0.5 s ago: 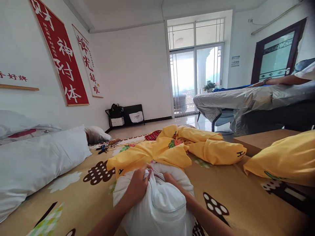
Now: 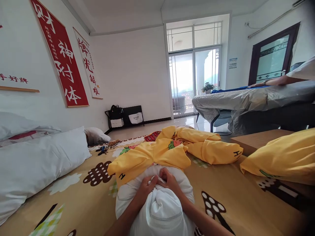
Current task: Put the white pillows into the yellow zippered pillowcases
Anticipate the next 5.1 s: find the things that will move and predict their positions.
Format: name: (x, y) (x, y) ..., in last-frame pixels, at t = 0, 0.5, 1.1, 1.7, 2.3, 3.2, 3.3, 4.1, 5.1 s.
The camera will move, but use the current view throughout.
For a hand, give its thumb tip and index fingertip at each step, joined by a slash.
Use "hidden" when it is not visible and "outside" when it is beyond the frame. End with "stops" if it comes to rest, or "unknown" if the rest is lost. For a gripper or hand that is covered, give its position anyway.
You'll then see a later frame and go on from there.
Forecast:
yellow rabbit-print pillowcase: (150, 156) (150, 156) (150, 156) (150, 156) (150, 156) (148, 154) (146, 154) hidden (139, 155)
white pillow: (157, 202) (150, 197) (151, 196) (151, 196) (153, 194) (154, 195) (152, 194) (156, 197) (139, 192)
right hand: (154, 176)/(161, 177) (148, 213)/(158, 175) (161, 187)/(155, 174) (152, 203)/(152, 169) (155, 181)/(154, 172) (150, 174)/(155, 172) (143, 174)/(147, 172) (147, 189)/(149, 167) (147, 188)/(146, 172)

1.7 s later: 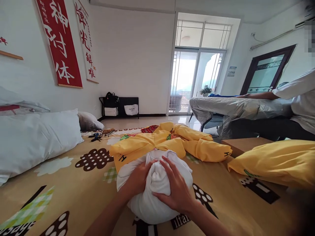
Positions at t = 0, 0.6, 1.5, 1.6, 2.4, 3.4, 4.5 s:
yellow rabbit-print pillowcase: (148, 144) (148, 144) (148, 146) (147, 146) hidden (139, 146) (142, 141)
white pillow: (154, 186) (154, 184) (152, 185) (151, 184) (157, 187) (140, 181) (138, 179)
left hand: (156, 172)/(160, 159) (146, 171)/(150, 160) (133, 160)/(132, 156) (132, 157)/(133, 158) unknown
right hand: (154, 192)/(159, 161) (156, 172)/(155, 163) (150, 165)/(154, 164) (144, 165)/(147, 163) (149, 179)/(151, 159) (149, 178)/(149, 163) (152, 169)/(151, 156)

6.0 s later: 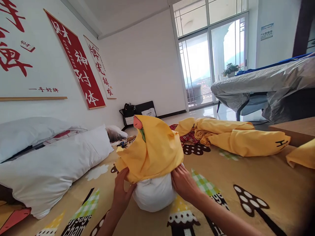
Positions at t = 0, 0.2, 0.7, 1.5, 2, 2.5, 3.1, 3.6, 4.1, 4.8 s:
yellow rabbit-print pillowcase: (152, 149) (168, 150) (176, 145) (174, 143) (177, 154) (185, 152) (188, 140) (135, 147) (127, 174) (132, 173)
white pillow: (154, 187) (169, 187) (172, 180) (176, 176) (182, 186) (186, 184) (201, 166) (181, 162) (170, 175) (178, 175)
left hand: (133, 182)/(128, 171) (154, 169)/(153, 164) (165, 161)/(167, 163) (151, 165)/(153, 157) (151, 177)/(153, 169) (158, 170)/(162, 168) (169, 169)/(175, 169) (157, 145)/(159, 155) (154, 146)/(156, 145) (161, 153)/(162, 156)
right hand: (172, 172)/(170, 172) (193, 190)/(190, 185) (173, 193)/(170, 171) (182, 173)/(182, 162) (186, 215)/(180, 202) (180, 220)/(171, 210) (194, 183)/(184, 176) (160, 168)/(151, 162) (171, 157)/(166, 147) (171, 170)/(167, 162)

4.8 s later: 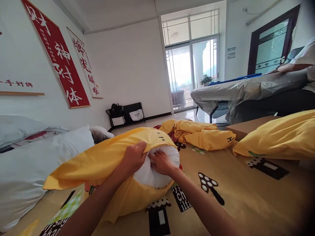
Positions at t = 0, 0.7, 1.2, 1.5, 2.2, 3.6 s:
yellow rabbit-print pillowcase: (116, 167) (111, 165) (120, 174) (113, 168) (113, 170) (142, 214)
white pillow: (155, 167) (153, 170) (144, 158) (146, 161) (155, 172) (145, 173)
left hand: (142, 149)/(142, 152) (126, 177)/(132, 173) (128, 170)/(124, 175) (130, 187)/(125, 192) (135, 206)/(136, 212) (157, 179)/(151, 188)
right hand: (151, 164)/(148, 158) (173, 151)/(174, 151) (168, 153)/(170, 154) (173, 148)/(172, 147) (178, 146)/(176, 148) (152, 189)/(163, 189)

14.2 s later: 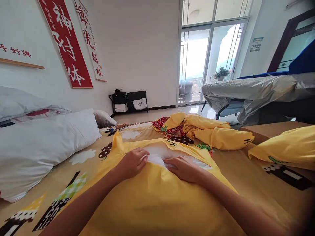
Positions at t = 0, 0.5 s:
yellow rabbit-print pillowcase: (157, 193) (160, 181)
left hand: (148, 158)/(151, 159) (155, 161)/(148, 169)

